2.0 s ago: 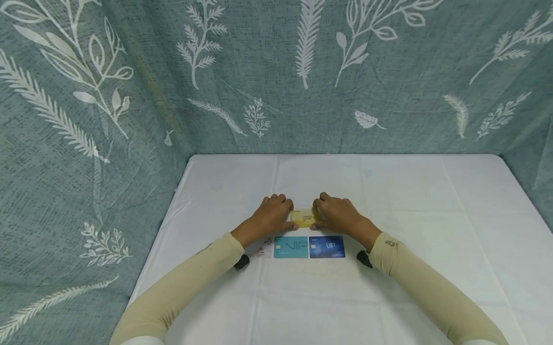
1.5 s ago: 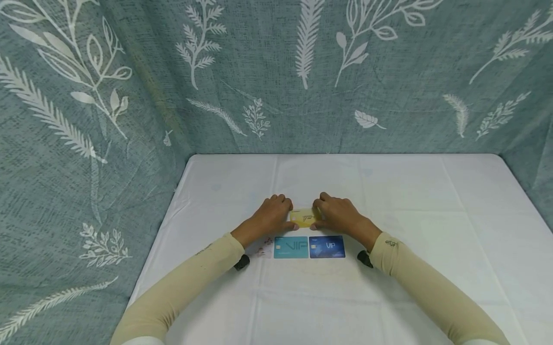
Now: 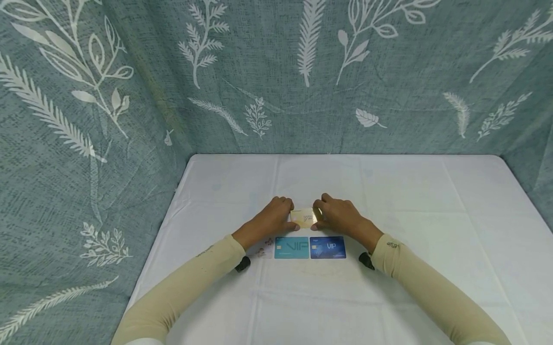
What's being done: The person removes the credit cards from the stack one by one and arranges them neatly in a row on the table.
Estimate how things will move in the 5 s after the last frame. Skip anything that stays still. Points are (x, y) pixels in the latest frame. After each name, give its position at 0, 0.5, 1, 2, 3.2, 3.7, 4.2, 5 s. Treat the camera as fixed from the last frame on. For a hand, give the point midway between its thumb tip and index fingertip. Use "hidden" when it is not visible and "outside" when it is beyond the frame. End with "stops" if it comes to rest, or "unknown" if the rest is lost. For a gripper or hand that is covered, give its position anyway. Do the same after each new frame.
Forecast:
right hand: (301, 217) (302, 217) (302, 216) (305, 216) (309, 217) stops

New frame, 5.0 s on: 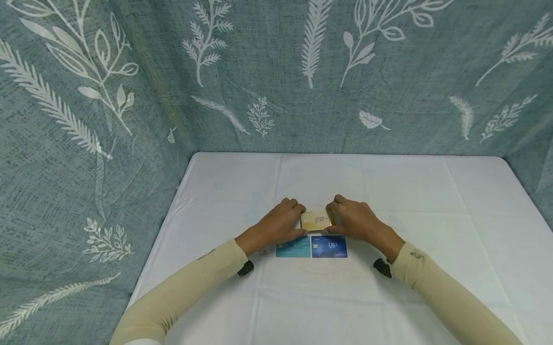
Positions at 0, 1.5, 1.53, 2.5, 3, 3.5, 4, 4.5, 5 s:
shiny gold card: (317, 220) (321, 225) (321, 225) (327, 226) (330, 229) (332, 230) (335, 233) (337, 235) (339, 237)
left hand: (295, 220) (298, 225) (298, 225) (304, 226) (305, 229) (307, 230) (309, 232) (312, 235) (313, 236)
right hand: (313, 220) (318, 225) (318, 225) (325, 226) (326, 229) (329, 231) (331, 233) (334, 236) (336, 238)

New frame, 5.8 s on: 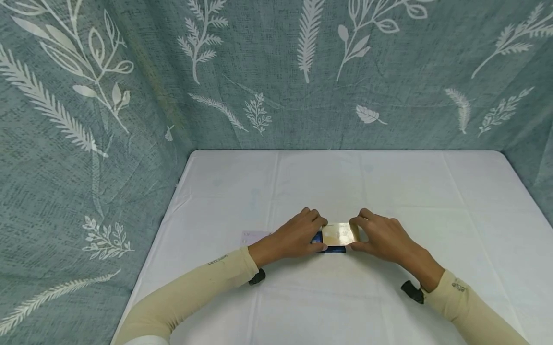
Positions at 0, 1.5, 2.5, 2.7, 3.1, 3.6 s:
shiny gold card: (340, 234) (347, 238) (352, 239) (353, 239) (356, 239) (359, 240)
left hand: (314, 233) (321, 238) (325, 238) (326, 238) (328, 239) (330, 239)
right hand: (337, 235) (344, 239) (348, 240) (349, 240) (352, 241) (354, 242)

